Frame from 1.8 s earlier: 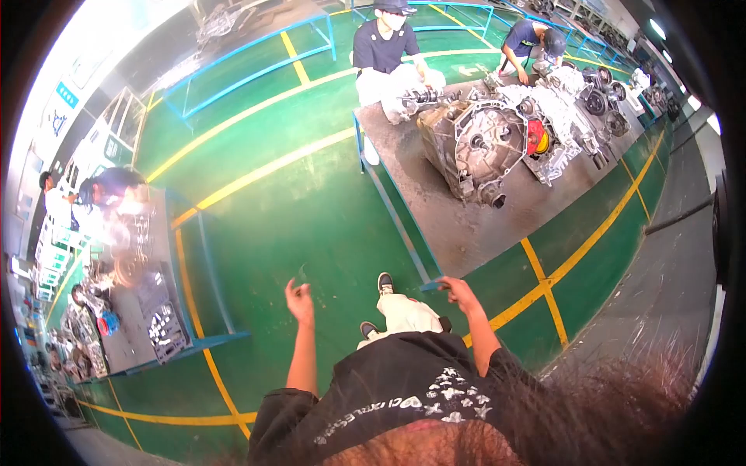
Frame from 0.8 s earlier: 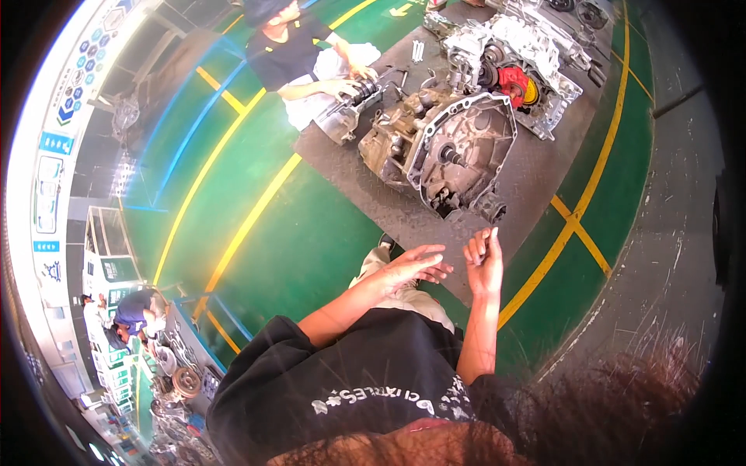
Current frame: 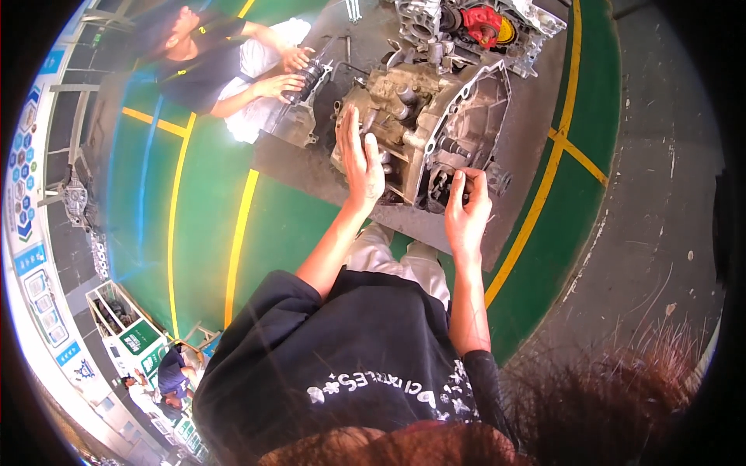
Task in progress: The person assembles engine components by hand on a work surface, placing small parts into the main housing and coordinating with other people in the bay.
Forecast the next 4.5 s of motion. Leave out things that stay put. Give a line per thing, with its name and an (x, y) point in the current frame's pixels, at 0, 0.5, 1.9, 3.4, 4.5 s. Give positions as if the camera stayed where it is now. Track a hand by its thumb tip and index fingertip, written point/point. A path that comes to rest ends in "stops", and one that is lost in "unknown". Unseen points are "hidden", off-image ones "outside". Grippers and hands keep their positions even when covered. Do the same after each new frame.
thin metal snap ring: hidden hidden (456, 175) (416, 242) (446, 232)
left hand: (371, 135)/(356, 110) (368, 137)/(357, 113) (374, 135)/(360, 114) (373, 136)/(360, 114) (379, 82)/(382, 49)
right hand: (460, 175)/(460, 177) (457, 176)/(457, 176) (456, 174)/(457, 178) (434, 219)/(428, 221) (452, 217)/(447, 220)

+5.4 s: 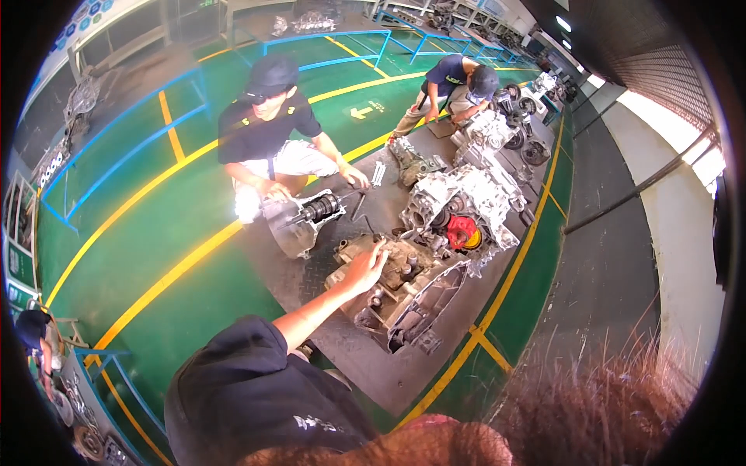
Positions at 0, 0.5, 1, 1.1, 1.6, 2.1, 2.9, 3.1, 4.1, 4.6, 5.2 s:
left hand: (385, 254)/(384, 239) (402, 218)/(401, 195) (375, 271)/(378, 255) (375, 272)/(379, 259) (367, 263)/(374, 255) (368, 263)/(374, 256) (239, 342)/(233, 336) (231, 421)/(229, 423) unknown
right hand: (373, 421)/(371, 422) (384, 420)/(382, 421) (403, 417)/(400, 417) (413, 414)/(412, 412) (397, 358)/(387, 360) (393, 365)/(384, 368) (388, 362)/(387, 358) (389, 355)/(388, 351) (398, 435)/(395, 431) (436, 443)/(433, 443) (459, 427)/(457, 429)

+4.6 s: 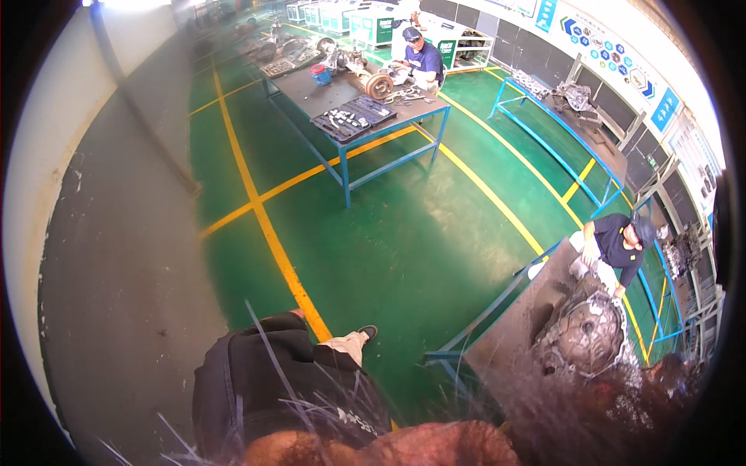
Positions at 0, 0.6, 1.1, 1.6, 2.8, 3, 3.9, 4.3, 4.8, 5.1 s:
thin metal snap ring: hidden hidden hidden hidden hidden hidden (481, 393) (492, 393) (509, 389) (512, 382)
left hand: (305, 310)/(309, 315) (331, 331)/(331, 330) (305, 341)/(307, 341) (327, 338)/(328, 338) (314, 321)/(315, 325) (319, 315)/(322, 319) (390, 344)/(384, 337) (353, 391)/(348, 389) (377, 357)/(372, 356) (404, 332)/(397, 326)
right hand: (404, 397)/(400, 396) (402, 430)/(397, 428) (385, 455)/(381, 452) outside (465, 411)/(460, 407) (469, 411)/(466, 408) (499, 391)/(498, 385) (506, 391)/(506, 385) (525, 395)/(522, 389) (526, 382)/(522, 378)

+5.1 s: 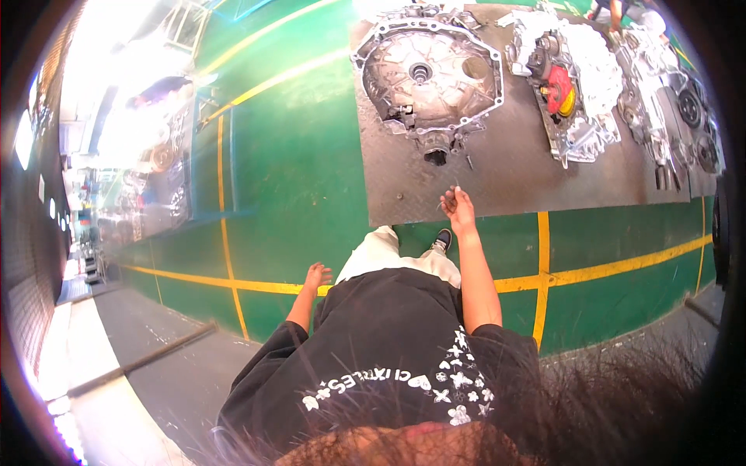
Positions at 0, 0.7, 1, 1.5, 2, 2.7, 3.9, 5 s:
thin metal snap ring: (444, 203) (410, 201) (389, 188) (408, 168) hidden hidden hidden hidden
left hand: (322, 265)/(321, 262) (273, 253)/(277, 253) (265, 247)/(269, 248) (271, 210)/(275, 213) (266, 160)/(270, 164) (284, 137)/(287, 141) (287, 138)/(292, 142) (280, 77)/(282, 72)
right hand: (458, 188)/(453, 186) (425, 189)/(419, 188) (401, 173)/(394, 176) (418, 158)/(410, 157) (441, 142)/(431, 149) (444, 168)/(450, 171) (451, 160)/(451, 168) (424, 191)/(424, 190)

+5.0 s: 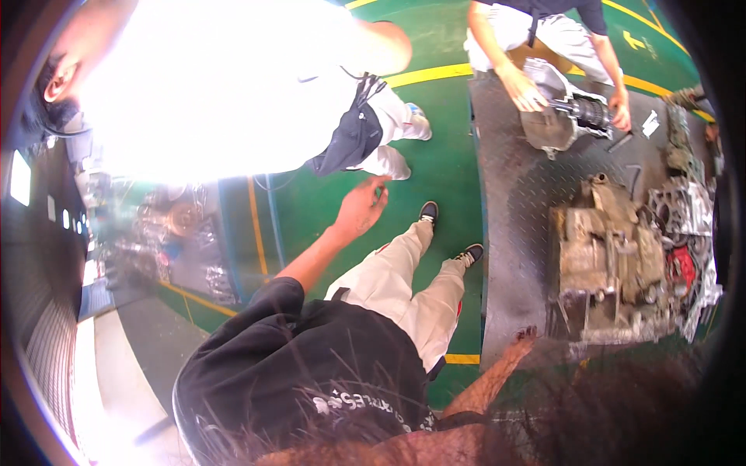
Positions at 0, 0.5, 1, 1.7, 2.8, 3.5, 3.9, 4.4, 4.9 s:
black electronics box with white label and cables: hidden hidden hidden hidden (376, 130) (376, 140) (366, 138) (353, 124) (362, 128)
left hand: (386, 196)/(388, 182) (340, 190)/(337, 178) (343, 213)/(344, 199) (340, 180)/(341, 171) (352, 143)/(358, 135) (381, 149)/(357, 131) (367, 151)/(343, 136) (353, 133)/(327, 120) (360, 145)/(342, 126)
right hand: (535, 332)/(533, 326) (421, 182)/(422, 174) (372, 127)/(379, 132) (367, 150)/(376, 154) (397, 133)/(403, 128) (396, 143)/(402, 135) (401, 136)/(406, 132) (381, 128)/(387, 125) (383, 126)/(389, 123)

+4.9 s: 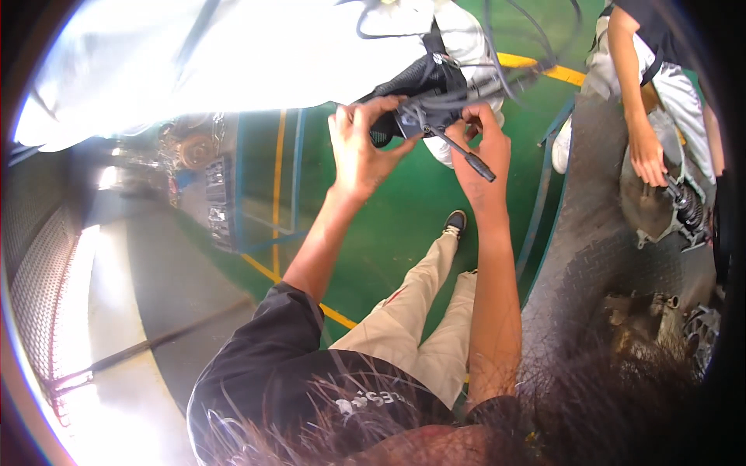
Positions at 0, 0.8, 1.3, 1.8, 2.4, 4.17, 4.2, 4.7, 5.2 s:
black electronics box with white label and cables: (424, 115) (439, 128) (422, 116) (444, 104) (480, 97) (453, 134) (454, 136) (457, 136) (463, 115)
left hand: (413, 138)/(393, 104) (431, 160)/(413, 157) (411, 157)/(369, 125) (398, 218)/(350, 187) (382, 268)/(350, 230) (409, 153)/(415, 146) (416, 149)/(421, 145) (429, 148)/(419, 141) (444, 144)/(450, 141)
right hand: (457, 122)/(467, 121) (447, 155)/(468, 117) (409, 148)/(443, 104) (454, 137)/(487, 63) (496, 119)/(507, 60) (448, 169)/(498, 119) (449, 169)/(498, 120) (457, 164)/(490, 117) (478, 135)/(494, 79)

